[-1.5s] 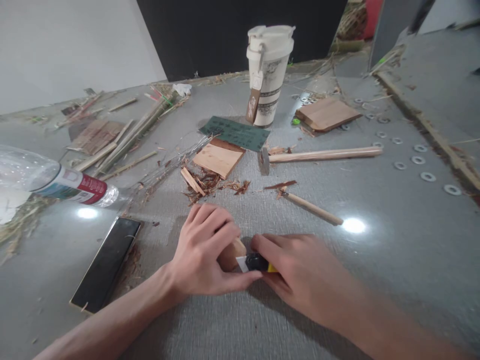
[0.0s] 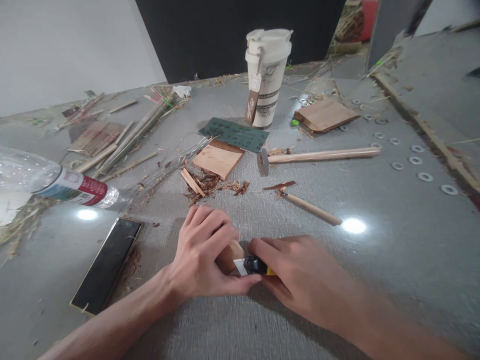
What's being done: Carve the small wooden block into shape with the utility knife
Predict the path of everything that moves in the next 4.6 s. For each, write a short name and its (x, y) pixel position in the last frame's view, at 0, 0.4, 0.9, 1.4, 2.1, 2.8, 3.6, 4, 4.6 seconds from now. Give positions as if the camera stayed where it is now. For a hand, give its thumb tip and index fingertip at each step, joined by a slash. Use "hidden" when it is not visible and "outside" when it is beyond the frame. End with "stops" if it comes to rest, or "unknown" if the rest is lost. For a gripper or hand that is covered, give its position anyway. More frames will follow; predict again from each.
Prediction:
small wooden block: (229, 256) (228, 255) (227, 258) (219, 260) (220, 258) (210, 241) (217, 246) (233, 251) (240, 244)
black and yellow utility knife: (257, 266) (257, 267) (257, 268) (264, 264) (263, 262) (262, 263) (263, 265) (273, 265) (274, 259)
left hand: (265, 273)/(238, 245) (266, 277)/(236, 245) (268, 283)/(235, 252) (244, 265)/(227, 250) (238, 259)/(229, 250) (204, 243)/(210, 229) (227, 259)/(217, 246) (229, 256)/(218, 280) (241, 253)/(219, 261)
right hand: (266, 271)/(261, 268) (266, 273)/(263, 272) (272, 266)/(263, 268) (274, 257)/(271, 268) (267, 261)/(269, 267) (267, 262)/(269, 264) (270, 263)/(266, 265) (265, 261)/(268, 267) (273, 258)/(265, 258)

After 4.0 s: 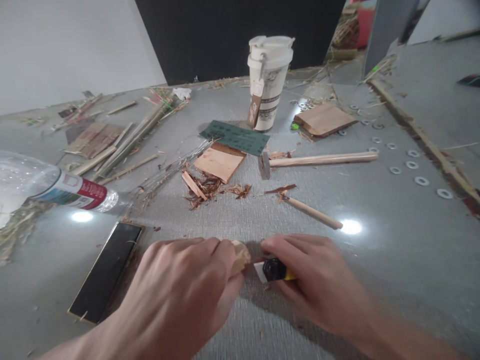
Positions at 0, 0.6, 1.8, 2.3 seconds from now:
small wooden block: (238, 257) (244, 249) (225, 249) (227, 252)
black and yellow utility knife: (277, 270) (277, 264) (270, 271) (263, 275)
left hand: (234, 263)/(223, 288) (245, 259)/(223, 267) (242, 271)/(219, 270) (252, 285)/(219, 275)
right hand: (268, 266)/(272, 272) (275, 263)/(268, 263) (272, 268)/(266, 269) (263, 275)/(264, 274)

